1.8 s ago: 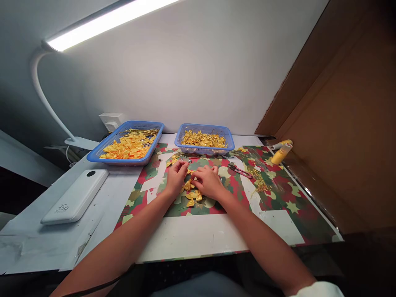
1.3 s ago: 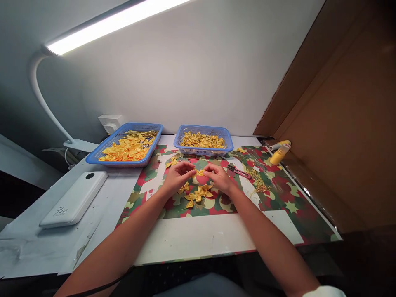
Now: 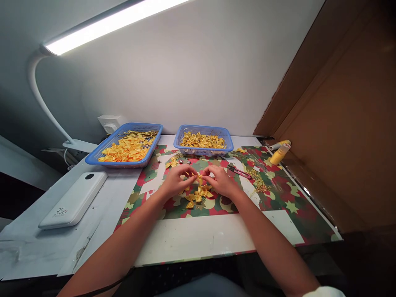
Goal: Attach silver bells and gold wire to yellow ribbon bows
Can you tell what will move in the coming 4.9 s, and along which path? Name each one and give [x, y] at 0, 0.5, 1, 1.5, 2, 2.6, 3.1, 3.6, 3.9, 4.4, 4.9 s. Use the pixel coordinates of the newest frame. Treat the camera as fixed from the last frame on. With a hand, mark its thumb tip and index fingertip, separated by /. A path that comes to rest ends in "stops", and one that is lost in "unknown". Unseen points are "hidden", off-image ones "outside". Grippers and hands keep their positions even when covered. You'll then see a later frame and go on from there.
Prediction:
yellow ribbon bow: [199, 177] [199, 181] [199, 178] [198, 179] [176, 163] [172, 161] [172, 161] [172, 161] [172, 161] hidden hidden
yellow ribbon bow: hidden hidden hidden hidden [190, 174] [193, 176] [196, 176] [197, 177] [196, 178] [174, 164] [174, 164]
yellow ribbon bow: [184, 189] [184, 189] [184, 189] [184, 189] [184, 189] [184, 189] [184, 189] [184, 189] [184, 189] [186, 185] [197, 173]
left hand: [198, 177]/[198, 178] [196, 182]/[196, 182] [196, 178]/[193, 181] [196, 177]/[193, 180] [176, 161]/[176, 163] [191, 175]/[190, 174] [194, 176]/[192, 177] [195, 175]/[191, 176] [192, 173]/[188, 173] [175, 163]/[175, 160] [196, 173]/[193, 176]
right hand: [203, 176]/[203, 179] [202, 179]/[202, 182] [204, 177]/[203, 180] [202, 178]/[202, 180] [206, 171]/[205, 169] [198, 176]/[195, 174] [200, 177]/[201, 179] [201, 177]/[202, 179] [201, 175]/[201, 177] [189, 184]/[191, 185] [199, 170]/[201, 177]

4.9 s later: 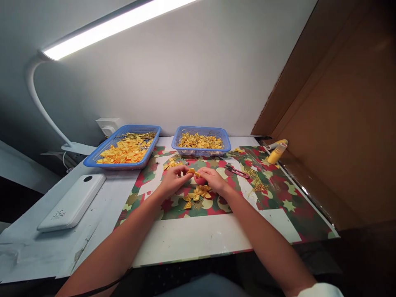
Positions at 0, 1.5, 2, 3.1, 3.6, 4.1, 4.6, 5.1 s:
yellow ribbon bow: [194, 173] [193, 172] [196, 178] [195, 179] [194, 180] [169, 166] stops
yellow ribbon bow: [195, 196] [195, 196] [195, 196] [195, 196] [195, 196] [196, 195] [197, 176] [196, 173]
left hand: [194, 173]/[191, 177] [193, 170]/[194, 173] [192, 178]/[192, 180] [192, 179]/[191, 181] [193, 180]/[191, 182] [170, 163]/[170, 164] [198, 182]/[197, 171] [195, 171]/[194, 174]
right hand: [197, 170]/[199, 177] [199, 173]/[199, 173] [199, 178]/[198, 179] [198, 179]/[200, 183] [199, 180]/[200, 183] [197, 187]/[200, 185] [200, 172]/[202, 174] [199, 172]/[201, 172]

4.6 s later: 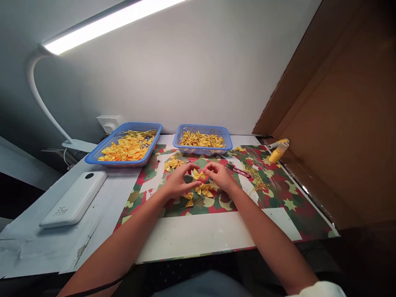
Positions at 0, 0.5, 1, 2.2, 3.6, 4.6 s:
yellow ribbon bow: [199, 175] [198, 171] [199, 173] [200, 177] [165, 172] [165, 172]
yellow ribbon bow: [207, 191] [207, 191] [207, 191] [207, 191] [203, 183] [200, 169]
left hand: [199, 180]/[198, 170] [197, 170]/[195, 172] [198, 171]/[199, 169] [198, 176]/[195, 178] [196, 171]/[193, 167] [199, 169]/[199, 172]

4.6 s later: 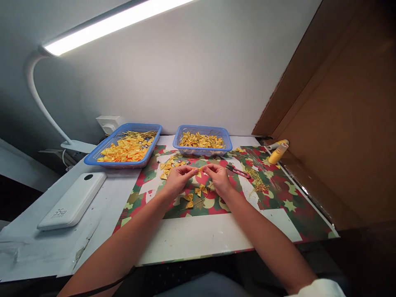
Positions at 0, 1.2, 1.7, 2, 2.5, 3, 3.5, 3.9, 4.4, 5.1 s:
yellow ribbon bow: [200, 170] [199, 173] [198, 176] [198, 174] [170, 166] [165, 167] stops
yellow ribbon bow: [200, 191] [200, 191] [200, 191] [200, 191] [200, 191] [200, 183] [198, 179] [200, 177] [201, 172] [199, 175]
left hand: [199, 170]/[198, 173] [198, 170]/[194, 172] [200, 177]/[195, 179] [199, 172]/[193, 176] [180, 162]/[177, 168] [192, 173]/[190, 168] [199, 180]/[194, 184] [198, 175]/[192, 182] [196, 169]/[196, 176] [196, 171]/[194, 177]
right hand: [202, 167]/[203, 169] [201, 172]/[203, 177] [200, 174]/[202, 180] [201, 170]/[202, 177] [201, 175]/[200, 174] [201, 180]/[204, 181] [199, 180]/[200, 181] [199, 175]/[201, 180] [201, 168]/[201, 173] [200, 171]/[201, 175]

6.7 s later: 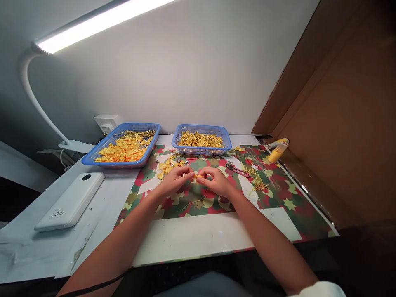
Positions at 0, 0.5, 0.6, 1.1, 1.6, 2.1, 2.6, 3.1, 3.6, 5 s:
yellow ribbon bow: [196, 177] [196, 177] [197, 177] [177, 169] [171, 166] hidden hidden hidden hidden hidden
thin gold wire: [194, 202] [194, 202] [194, 202] [194, 202] [194, 202] [184, 202] [199, 176] [222, 179] [232, 160] [196, 171]
left hand: [195, 172]/[191, 180] [196, 174]/[192, 181] [196, 174]/[193, 181] [178, 166]/[173, 172] [174, 162]/[172, 160] [183, 166]/[183, 168] [195, 178]/[194, 176] [192, 164]/[191, 165] [215, 225]/[217, 232] [197, 170]/[198, 173]
right hand: [197, 179]/[201, 183] [199, 176]/[204, 184] [201, 175]/[205, 184] [230, 152]/[226, 158] [211, 172]/[211, 173] [183, 204]/[187, 206] [194, 174]/[198, 181] [197, 165]/[191, 184] [220, 153]/[223, 161] [195, 174]/[195, 178]

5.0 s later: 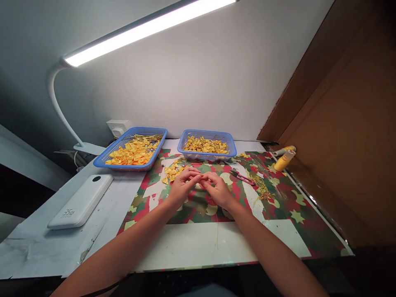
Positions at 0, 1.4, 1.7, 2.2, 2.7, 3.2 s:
thin gold wire: [202, 180] [217, 214] stops
left hand: [202, 176]/[203, 179] [194, 181]/[195, 174] [194, 183]/[195, 174] [194, 184]/[195, 175] [192, 183]/[192, 172] [194, 180]/[193, 182]
right hand: [200, 180]/[200, 184] [203, 185]/[205, 192] [203, 186]/[204, 193] [202, 186]/[205, 193] [203, 185]/[205, 192] [206, 181]/[207, 188]

